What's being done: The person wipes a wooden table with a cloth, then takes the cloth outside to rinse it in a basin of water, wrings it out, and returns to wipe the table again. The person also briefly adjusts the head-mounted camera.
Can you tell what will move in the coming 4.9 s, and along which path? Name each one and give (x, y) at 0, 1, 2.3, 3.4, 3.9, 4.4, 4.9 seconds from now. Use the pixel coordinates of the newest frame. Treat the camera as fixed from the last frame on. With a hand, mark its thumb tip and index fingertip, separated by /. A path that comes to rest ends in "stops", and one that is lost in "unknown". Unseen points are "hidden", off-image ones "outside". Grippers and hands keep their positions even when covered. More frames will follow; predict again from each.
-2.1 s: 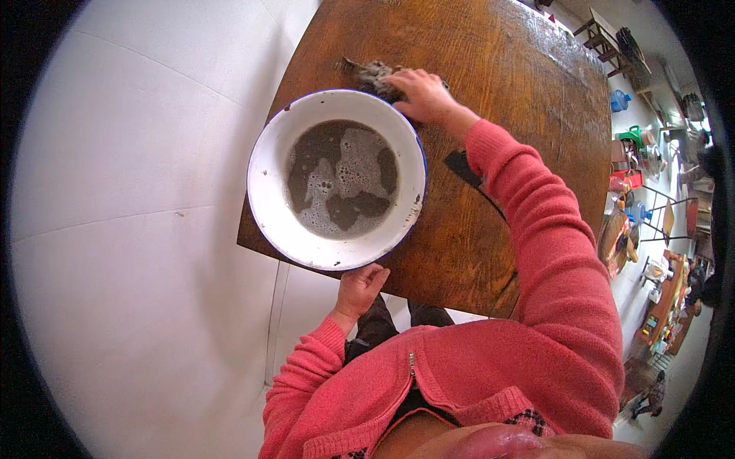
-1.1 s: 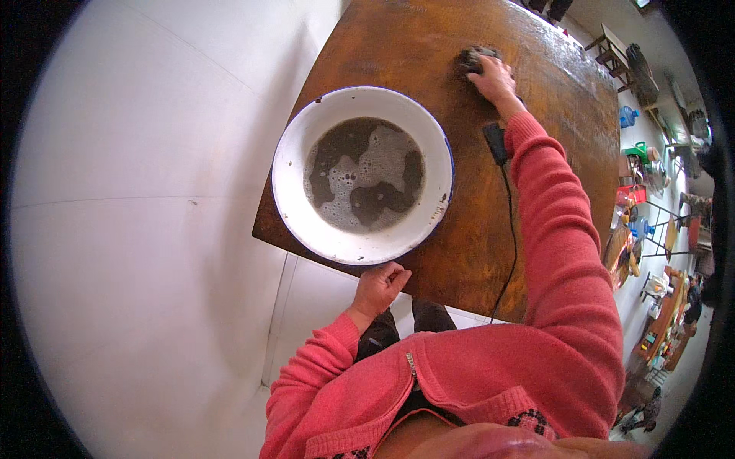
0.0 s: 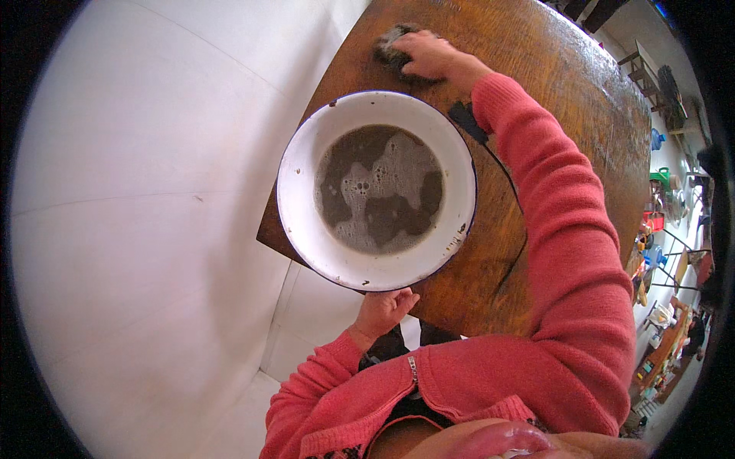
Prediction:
white enamel basin: (377, 190) (376, 189) (375, 185) (375, 185) (377, 186) (375, 175) (371, 163)
grey cleaning cloth: (397, 48) (475, 114) (526, 249) (498, 277) (499, 208) (530, 297) (538, 331)
left hand: (416, 297)/(409, 298) (415, 295)/(406, 295) (386, 285)/(390, 283) (332, 266)/(343, 268) (335, 253)/(343, 253) (338, 229)/(350, 230) (337, 226)/(345, 217)
right hand: (406, 67)/(392, 46) (481, 152)/(471, 122) (507, 283)/(524, 255) (488, 309)/(500, 280) (476, 231)/(496, 205) (547, 302)/(542, 278) (560, 332)/(557, 321)

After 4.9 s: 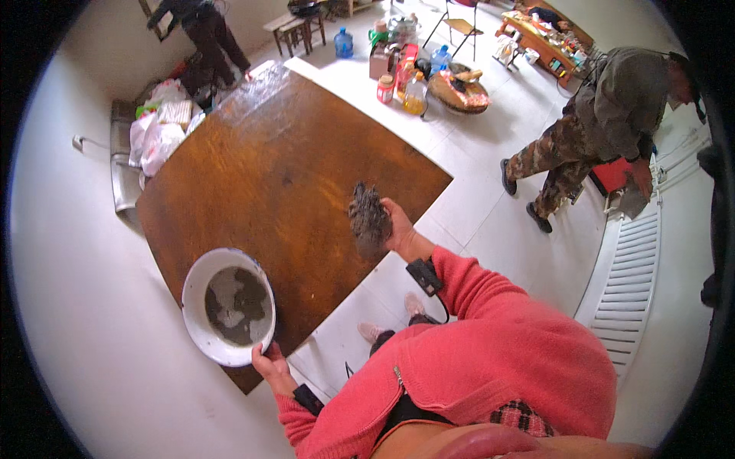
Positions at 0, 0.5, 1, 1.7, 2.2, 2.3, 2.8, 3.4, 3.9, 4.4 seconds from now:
white enamel basin: (229, 306) (258, 285) (297, 271) (340, 244) (387, 221) (398, 215) (470, 197) (513, 152) (538, 126) (562, 119)
grey cleaning cloth: (369, 223) (385, 199) (407, 187) (417, 185) (458, 196) (468, 191) (531, 172) (558, 131) (576, 104) (595, 104)
steel wool scourer: hidden hidden (410, 173) (419, 164) (462, 182) (474, 180) (532, 162) (563, 131) (579, 105) (598, 106)
left hand: (257, 343)/(256, 337) (284, 332)/(283, 324) (313, 334)/(316, 329) (343, 306)/(348, 304) (370, 279)/(373, 275) (377, 269)/(381, 263) (454, 224)/(455, 222) (509, 159)/(508, 165) (532, 121)/(532, 124) (558, 108)/(557, 110)
right hand: (379, 200)/(360, 205) (404, 173)/(377, 178) (434, 165)/(405, 163) (439, 155)/(410, 156) (476, 176)/(452, 173) (485, 177)/(463, 173) (544, 163)/(529, 156) (571, 130)/(558, 123) (586, 108)/(577, 102) (602, 108)/(597, 102)

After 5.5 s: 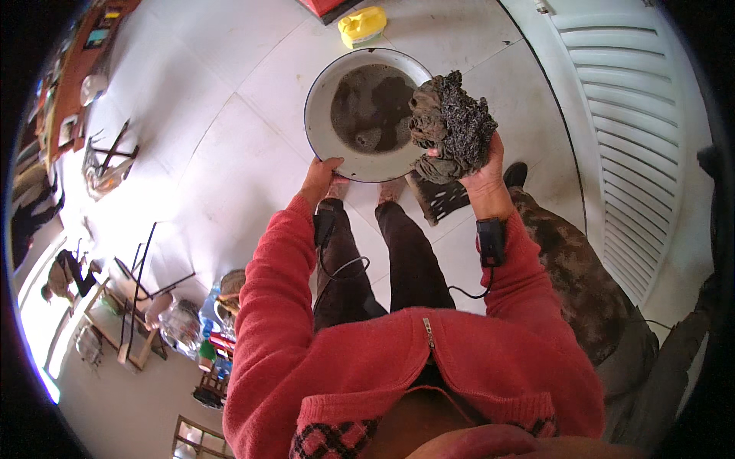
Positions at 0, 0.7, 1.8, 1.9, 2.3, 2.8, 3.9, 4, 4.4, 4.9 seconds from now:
white enamel basin: (371, 115) (379, 89) (374, 79) stops
grey cleaning cloth: (446, 130) (415, 95) (403, 95) (405, 98) (450, 96) outside outside outside outside outside
steel wool scourer: (465, 119) (427, 91) (428, 100) (433, 100) (485, 96) outside outside outside outside outside
left hand: (340, 157)/(343, 150) (363, 108)/(364, 108) (347, 51)/(386, 52) (364, 45)/(388, 36) (500, 201)/(430, 55) outside outside outside outside outside
right hand: (495, 123)/(457, 102) (440, 91)/(421, 81) (449, 96)/(421, 81) (458, 94)/(419, 75) (500, 87)/(427, 50) (164, 432)/(119, 391) outside/(348, 456) outside/(353, 457) outside outside

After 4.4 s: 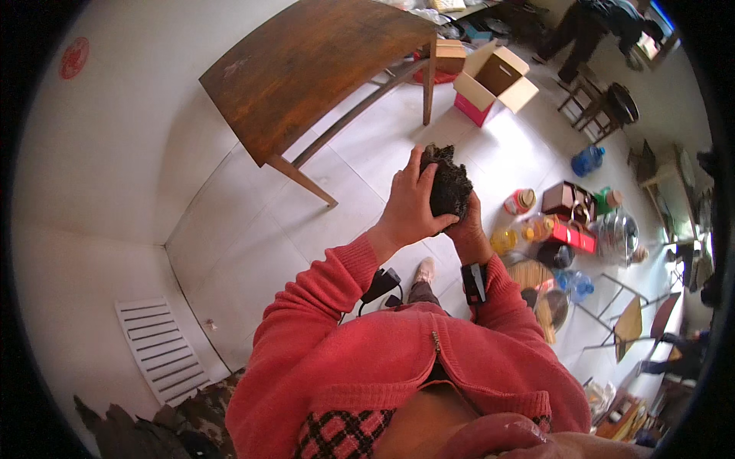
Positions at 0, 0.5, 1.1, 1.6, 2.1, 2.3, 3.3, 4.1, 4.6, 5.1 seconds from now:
grey cleaning cloth: (444, 184) (364, 95) (337, 67) (477, 153) (493, 457) outside outside (656, 423) hidden hidden
steel wool scourer: (451, 184) (365, 91) (266, 92) (281, 100) hidden hidden hidden hidden hidden hidden
left hand: (451, 214)/(435, 161) (378, 111)/(354, 85) (271, 100)/(264, 97) (316, 99)/(304, 86) (524, 268)/(537, 251) (546, 303)/(560, 292) (617, 385)/(622, 378) (661, 371)/(663, 366) (675, 352)/(677, 346) (686, 351)/(687, 349)
right hand: (465, 181)/(441, 171) (378, 89)/(362, 89) (354, 51)/(331, 55) (507, 162)/(483, 139) outside/(507, 454) outside outside unknown

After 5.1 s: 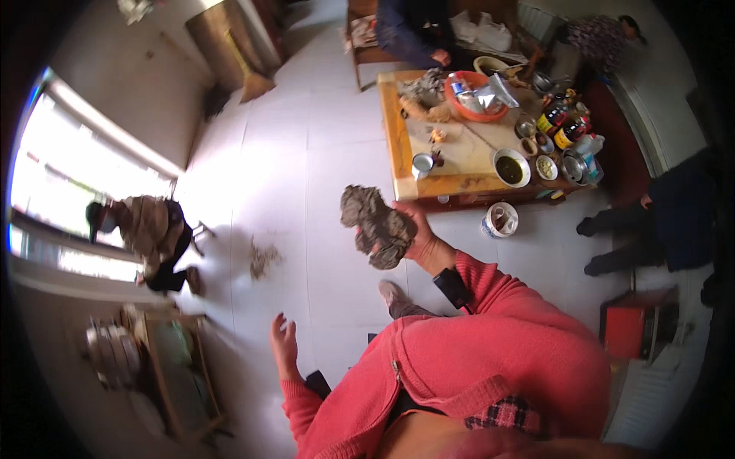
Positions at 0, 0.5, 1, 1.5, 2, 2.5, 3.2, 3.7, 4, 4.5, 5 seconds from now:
grey cleaning cloth: (377, 226) (281, 93) (265, 51) (218, 60) (167, 84) (136, 107) (110, 139) (94, 164) (87, 179) (88, 164) (92, 158)
mesh door curtain panel: hidden hidden hidden (94, 188) (94, 188) (94, 188) (94, 188) (94, 188) (67, 224) (67, 253) (101, 259)
mesh door curtain panel: hidden hidden hidden (120, 168) (120, 168) (120, 168) (120, 168) (94, 148) (101, 138) (108, 122) (115, 115)
left hand: (292, 321)/(280, 311) (238, 216)/(235, 209) (218, 132)/(217, 128) (187, 132)/(183, 135) (152, 143)/(149, 147) (126, 148)/(123, 155) (94, 169)/(88, 175) (83, 166)/(80, 165) (77, 172)/(78, 169) (70, 205)/(69, 209) (85, 224)/(87, 230)
right hand: (394, 199)/(360, 204) (294, 77)/(274, 83) (277, 40)/(264, 44) (224, 46)/(214, 57) (169, 72)/(164, 84) (136, 100)/(133, 110) (109, 135)/(108, 144) (92, 163)/(92, 170) (84, 176)/(84, 182) (85, 159)/(85, 167) (90, 153)/(90, 159)

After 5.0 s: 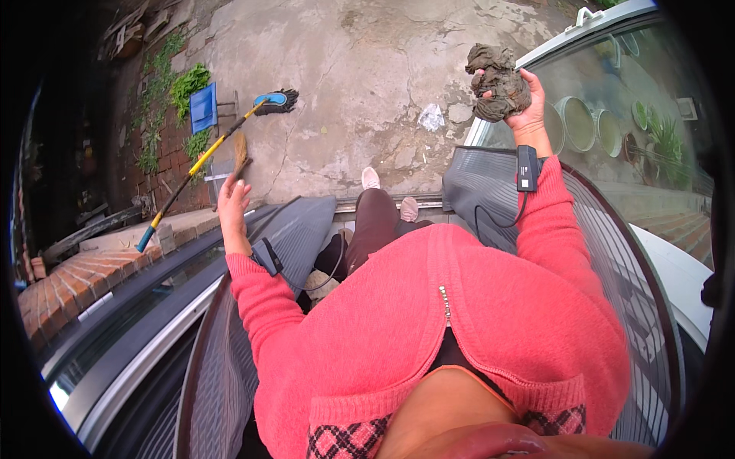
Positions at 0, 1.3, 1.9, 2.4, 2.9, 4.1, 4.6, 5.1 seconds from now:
grey cleaning cloth: (497, 83) outside (599, 8) (619, 25) (614, 22) (647, 41) (640, 38) (623, 42)
left hand: (241, 182)/(235, 176) outside outside outside (584, 1)/(582, 5) outside (614, 9)/(613, 10) (619, 25)/(617, 26)
right hand: (523, 69)/(492, 58) outside (611, 18)/(606, 11) (624, 34)/(625, 32) (619, 28)/(620, 31) (653, 47)/(649, 43) (643, 40)/(640, 39) (621, 42)/(624, 43)

